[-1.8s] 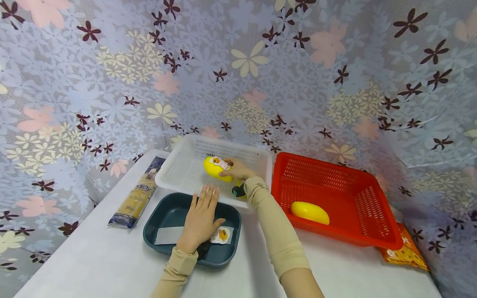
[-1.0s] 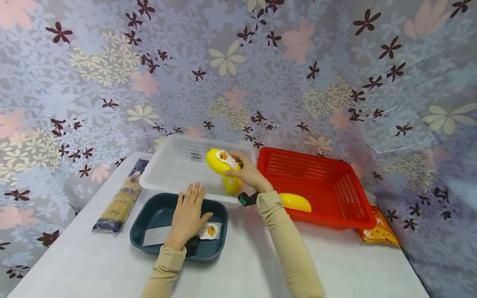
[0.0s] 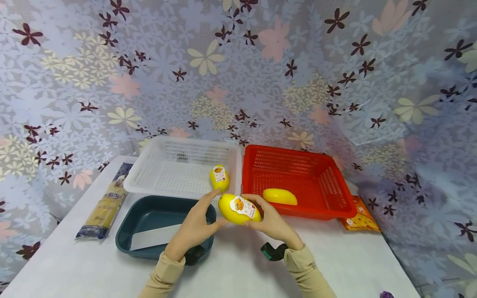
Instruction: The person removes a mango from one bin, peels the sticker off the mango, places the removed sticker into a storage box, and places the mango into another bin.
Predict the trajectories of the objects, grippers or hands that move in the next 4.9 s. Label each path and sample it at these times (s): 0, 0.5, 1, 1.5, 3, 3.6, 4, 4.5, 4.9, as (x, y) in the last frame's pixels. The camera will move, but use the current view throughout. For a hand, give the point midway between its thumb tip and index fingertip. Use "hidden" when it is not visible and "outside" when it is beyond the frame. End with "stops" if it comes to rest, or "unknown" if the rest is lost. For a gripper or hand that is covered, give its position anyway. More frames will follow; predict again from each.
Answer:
yellow mango: (238, 209) (261, 245) (262, 247) (263, 248) (264, 250) (262, 251) (262, 249) (256, 245) (256, 245)
white mango sticker: (243, 208) (261, 240) (257, 243) (256, 243) (259, 245) (237, 220) (205, 205) (183, 203) (177, 209)
left hand: (231, 206) (261, 232) (261, 237) (259, 241) (257, 240) (233, 213) (205, 203) (187, 197) (182, 202)
right hand: (248, 209) (266, 241) (265, 245) (265, 244) (263, 246) (264, 244) (263, 243) (261, 229) (239, 217)

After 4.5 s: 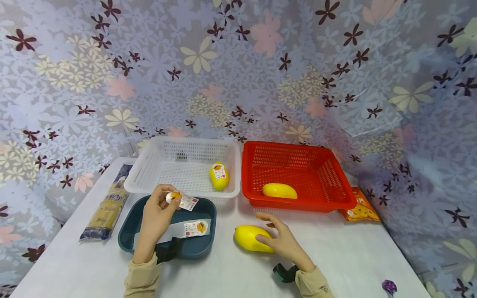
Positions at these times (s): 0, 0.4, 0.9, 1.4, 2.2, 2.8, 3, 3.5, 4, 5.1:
white mango sticker: (183, 200) (177, 207) (164, 205) (159, 204) (161, 201) (162, 199) (160, 196) (194, 201) (220, 210) (224, 213)
sticker backing strip: (174, 231) (174, 231) (174, 231) (174, 231) (171, 231) (171, 224) (174, 219) (209, 211) (233, 212) (237, 211)
left hand: (186, 195) (181, 200) (168, 197) (164, 195) (167, 191) (167, 191) (169, 189) (202, 197) (228, 205) (234, 209)
right hand: (261, 224) (238, 213) (203, 209) (186, 212) (191, 221) (191, 219) (193, 215) (225, 205) (244, 207) (245, 207)

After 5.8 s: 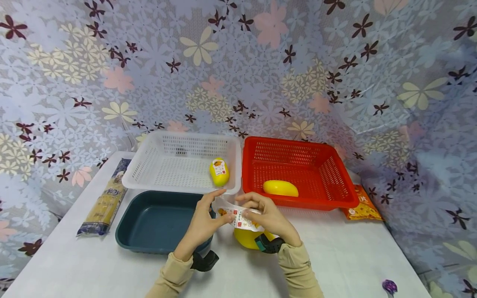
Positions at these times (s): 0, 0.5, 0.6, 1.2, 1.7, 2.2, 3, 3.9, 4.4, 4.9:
white mango sticker: (226, 214) (221, 218) (219, 220) (208, 221) (187, 218) (175, 228) (171, 226) stops
sticker backing strip: (236, 213) (232, 218) (231, 220) (219, 217) (194, 214) (183, 225) (176, 224) (168, 227) stops
left hand: (237, 204) (228, 221) (226, 220) (219, 211) (198, 207) (189, 217) (181, 206) (266, 227) (269, 229) (270, 234)
right hand: (245, 207) (245, 208) (246, 207) (253, 205) (262, 203) (272, 201) (305, 200) (307, 201) (305, 202) (302, 204)

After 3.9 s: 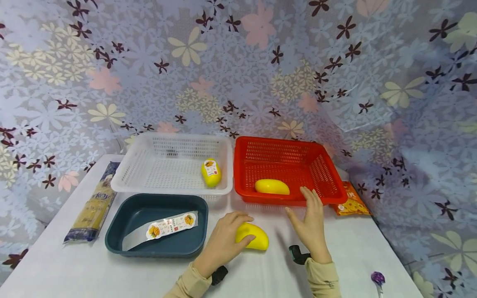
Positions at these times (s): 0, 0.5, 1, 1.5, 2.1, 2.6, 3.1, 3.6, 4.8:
yellow mango: (249, 236) (250, 236) (251, 237) (254, 236) (273, 205) (277, 175) (277, 168) (270, 167) (252, 167)
left hand: (257, 226) (261, 228) (262, 233) (265, 234) (283, 204) (287, 175) (287, 165) (280, 162) (277, 154)

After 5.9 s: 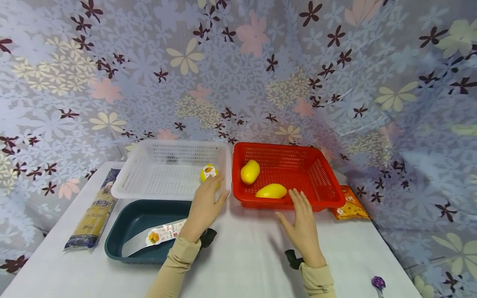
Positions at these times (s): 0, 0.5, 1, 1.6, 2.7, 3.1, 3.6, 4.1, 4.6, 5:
yellow mango: (209, 176) (209, 176) (209, 176) (209, 176) (209, 176) (209, 176) (209, 176) (207, 178) (200, 181) (196, 180)
white mango sticker: (209, 172) (209, 172) (209, 172) (209, 172) (209, 172) (209, 172) (209, 172) (203, 174) (196, 176) (192, 174)
left hand: (233, 183) (206, 195) (200, 198) (198, 198) unknown
right hand: (288, 202) (285, 194) (254, 168) (237, 155) (210, 153) (209, 154) (207, 156) (210, 165) (201, 176) (197, 173)

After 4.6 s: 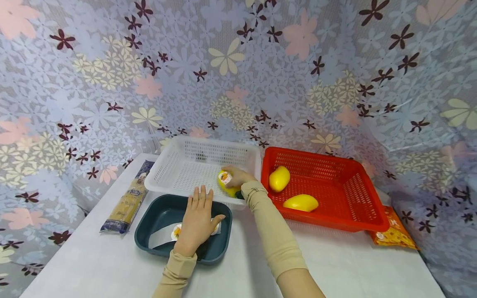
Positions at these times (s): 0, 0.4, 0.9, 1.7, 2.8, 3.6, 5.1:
yellow mango: (229, 183) (225, 182) (229, 167) (245, 188) (273, 243) (268, 255) (267, 263)
white mango sticker: (225, 177) (221, 174) (231, 161) (249, 183) (277, 236) (270, 250) (269, 260)
right hand: (230, 177) (225, 174) (234, 160) (252, 179) (279, 231) (276, 244) (270, 256)

